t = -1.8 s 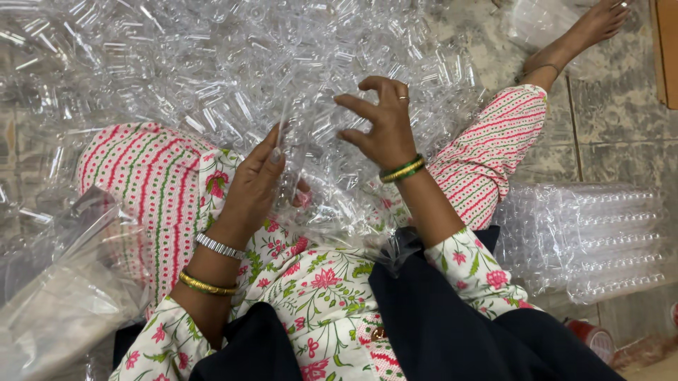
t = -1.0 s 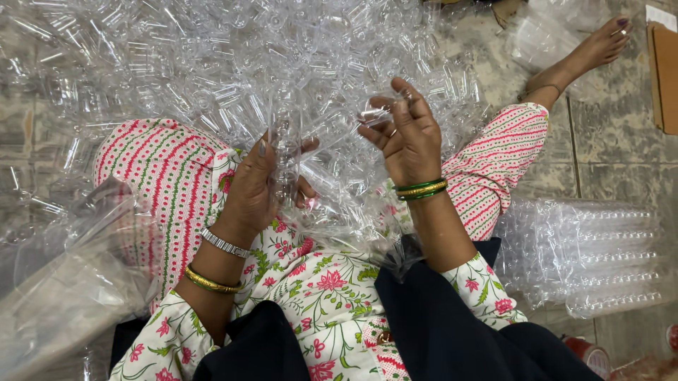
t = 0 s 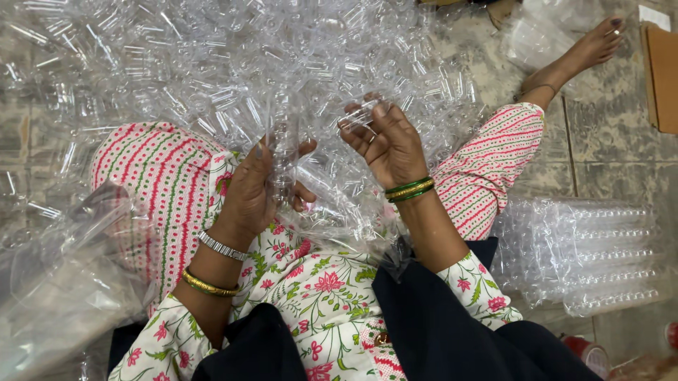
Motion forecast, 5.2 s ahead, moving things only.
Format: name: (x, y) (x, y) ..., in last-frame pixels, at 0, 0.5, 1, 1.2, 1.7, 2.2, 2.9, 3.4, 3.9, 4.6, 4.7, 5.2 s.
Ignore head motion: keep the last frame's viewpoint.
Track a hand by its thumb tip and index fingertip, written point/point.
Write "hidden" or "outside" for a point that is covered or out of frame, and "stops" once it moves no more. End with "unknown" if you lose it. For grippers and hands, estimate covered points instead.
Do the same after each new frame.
row of clear plastic bottles: (284, 148) (289, 147) (326, 136) (336, 147) (379, 156) (463, 236) (310, 188) hidden hidden hidden hidden hidden
row of clear plastic bottles: hidden hidden hidden hidden hidden hidden hidden hidden (334, 154) (336, 164) (334, 166) (327, 169)
clear plastic packing bag: (339, 206) (339, 206) (339, 206) (339, 206) (339, 206) (332, 200) (324, 202) (299, 197) (330, 227) stops
left hand: (257, 147)/(286, 127) (259, 149)/(294, 134) (297, 165)/(314, 144) (307, 174)/(321, 150) (304, 79)/(333, 74) (366, 237)/(389, 213) (401, 298)/(451, 259) (287, 289)/(301, 239) (325, 174)/(314, 149) (342, 180)/(321, 159) (343, 182)/(321, 160) (334, 180)/(330, 163)
right hand: (381, 109)/(371, 99) (347, 135)/(343, 106) (382, 93)/(373, 73) (368, 114)/(368, 95) (421, 198)/(424, 155) (496, 253)/(505, 218) (334, 231)/(319, 215) (358, 166)/(352, 157) (339, 158)/(343, 134) (362, 146)/(355, 143) (361, 146)/(355, 144) (373, 123)/(368, 121)

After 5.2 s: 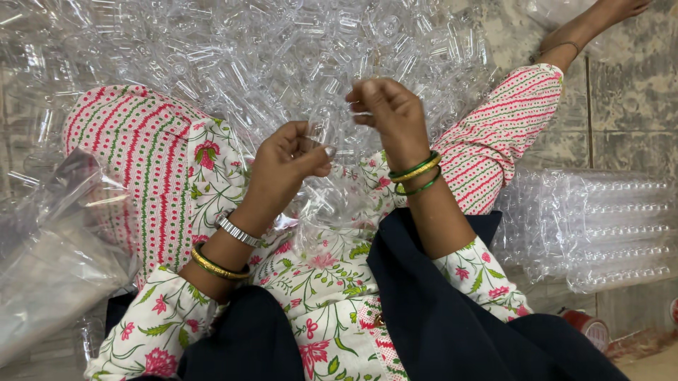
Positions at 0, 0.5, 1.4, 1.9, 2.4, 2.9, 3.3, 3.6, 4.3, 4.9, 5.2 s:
row of clear plastic bottles: (318, 138) (317, 141) (299, 145) (302, 149) (305, 150) (296, 147) (289, 148) (292, 150) (298, 141) (289, 132) (291, 145)
left hand: (325, 149)/(322, 131) (318, 152)/(317, 116) (284, 127)/(302, 121) (296, 125)/(302, 125) (294, 128)/(310, 135) (282, 123)/(301, 123) (266, 112)/(296, 119) (266, 110)/(305, 114) (286, 117)/(306, 124) (269, 113)/(291, 119) (283, 121)/(299, 127)
right hand: (367, 86)/(362, 84) (355, 89)/(349, 80) (319, 134)/(320, 102) (329, 106)/(334, 85) (335, 105)/(335, 89) (366, 86)/(356, 66) (361, 77)/(359, 58) (320, 81)/(304, 88) (330, 68)/(327, 68) (348, 118)/(335, 89) (344, 98)/(340, 76)

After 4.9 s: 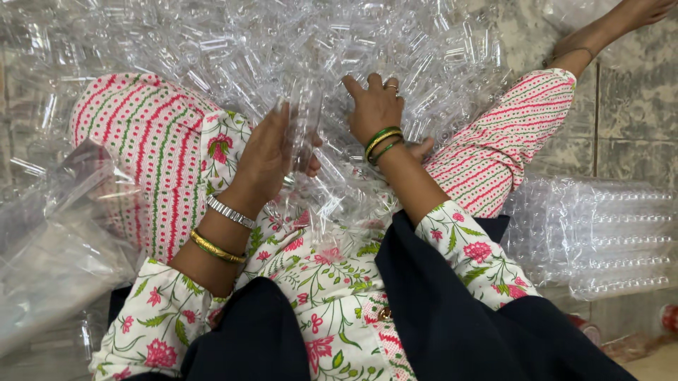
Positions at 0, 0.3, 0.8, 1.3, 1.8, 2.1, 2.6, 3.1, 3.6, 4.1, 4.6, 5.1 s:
row of clear plastic bottles: (303, 129) (305, 142) (306, 143) (322, 131) (318, 131) (316, 121) (348, 116) (347, 121) (354, 115) stops
left hand: (285, 109)/(305, 115) (299, 118)/(313, 125) (300, 117)/(315, 124) (318, 133)/(314, 103) (302, 121)/(309, 99) (299, 125)/(309, 105) (325, 147)/(328, 104) (327, 148)/(332, 106) (327, 152)/(336, 111) (326, 152)/(334, 113) (324, 148)/(331, 110) (321, 148)/(327, 110)
right hand: (359, 115)/(347, 85) (358, 96)/(355, 73) (357, 114)/(365, 83) (337, 109)/(323, 92) (349, 115)/(336, 96) (354, 73)/(360, 60) (378, 95)/(362, 67) (383, 97)/(376, 60) (404, 81)/(388, 57) (394, 94)/(384, 83) (365, 166)/(361, 139) (410, 91)/(414, 74)

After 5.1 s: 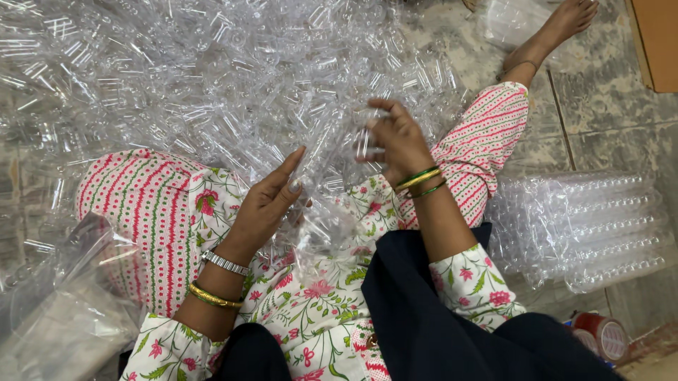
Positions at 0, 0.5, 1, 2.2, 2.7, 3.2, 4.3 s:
row of clear plastic bottles: (321, 153) (335, 152) (333, 185) (292, 208) hidden hidden hidden
clear plastic packing bag: (318, 228) (318, 228) (318, 228) (305, 216) (317, 244) (320, 221) (320, 221)
left hand: (297, 186)/(299, 153) (305, 194)/(308, 157) (156, 118)/(208, 109) (371, 321)/(405, 267) (250, 361)/(272, 306) (314, 199)/(314, 182) (281, 150)/(285, 141)
right hand: (371, 124)/(373, 109) (375, 121)/(377, 86) (389, 214)/(379, 176) (337, 257)/(318, 217) (397, 328)/(369, 305) (347, 148)/(355, 124) (323, 145)/(295, 133)

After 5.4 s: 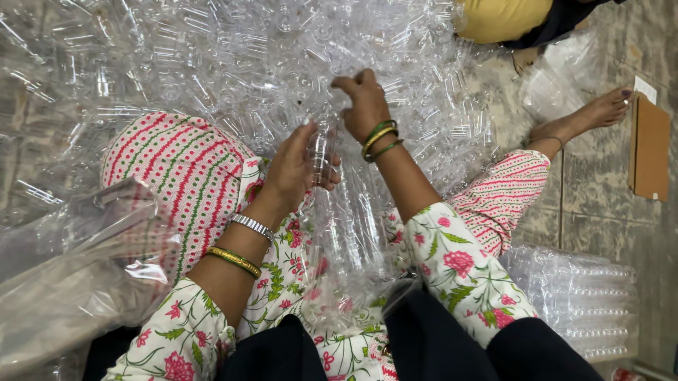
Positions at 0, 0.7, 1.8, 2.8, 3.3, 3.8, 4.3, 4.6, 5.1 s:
row of clear plastic bottles: (322, 155) (334, 170) (338, 177) (341, 160) (340, 153) (348, 151) (339, 143) (334, 136) (359, 147)
left hand: (308, 124)/(332, 136) (334, 143)/(344, 130) (341, 156)/(352, 157) (354, 173)/(338, 143) (345, 169)/(337, 131) (351, 166)/(345, 126) (341, 157)/(339, 120) (330, 147)/(326, 118) (346, 171)/(346, 130)
right hand: (346, 115)/(336, 88) (365, 152)/(351, 123) (412, 137)/(407, 99) (368, 141)/(368, 118) (394, 131)/(390, 76) (370, 133)/(372, 108) (360, 104)/(359, 100) (334, 124)/(352, 93) (376, 144)/(404, 97)

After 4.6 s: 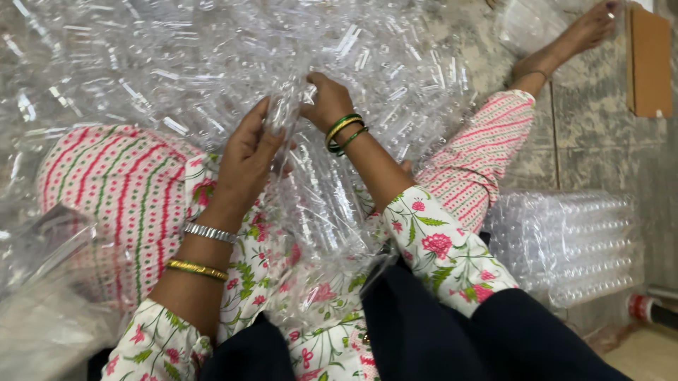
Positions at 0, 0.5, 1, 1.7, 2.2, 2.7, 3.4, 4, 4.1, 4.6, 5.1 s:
row of clear plastic bottles: (284, 116) (312, 124) (314, 129) (318, 133) (320, 139) (320, 129) (335, 125) (320, 179) (328, 194) (434, 239) (438, 237)
left hand: (279, 130)/(273, 99) (304, 152)/(297, 108) (301, 151)/(303, 114) (304, 157)/(310, 123) (303, 163)/(310, 128) (298, 163)/(302, 127) (302, 170)/(308, 135) (207, 109)/(240, 107) (187, 111)/(256, 110) (334, 319)/(314, 293) (315, 312)/(338, 311)
right hand: (291, 103)/(303, 65) (327, 117)/(349, 59) (368, 118)/(362, 97) (352, 140)/(343, 113) (379, 75)/(376, 83) (332, 122)/(332, 99) (377, 109)/(369, 77) (391, 186)/(382, 147) (382, 212)/(373, 172) (452, 238)/(453, 208) (468, 252)/(471, 221)

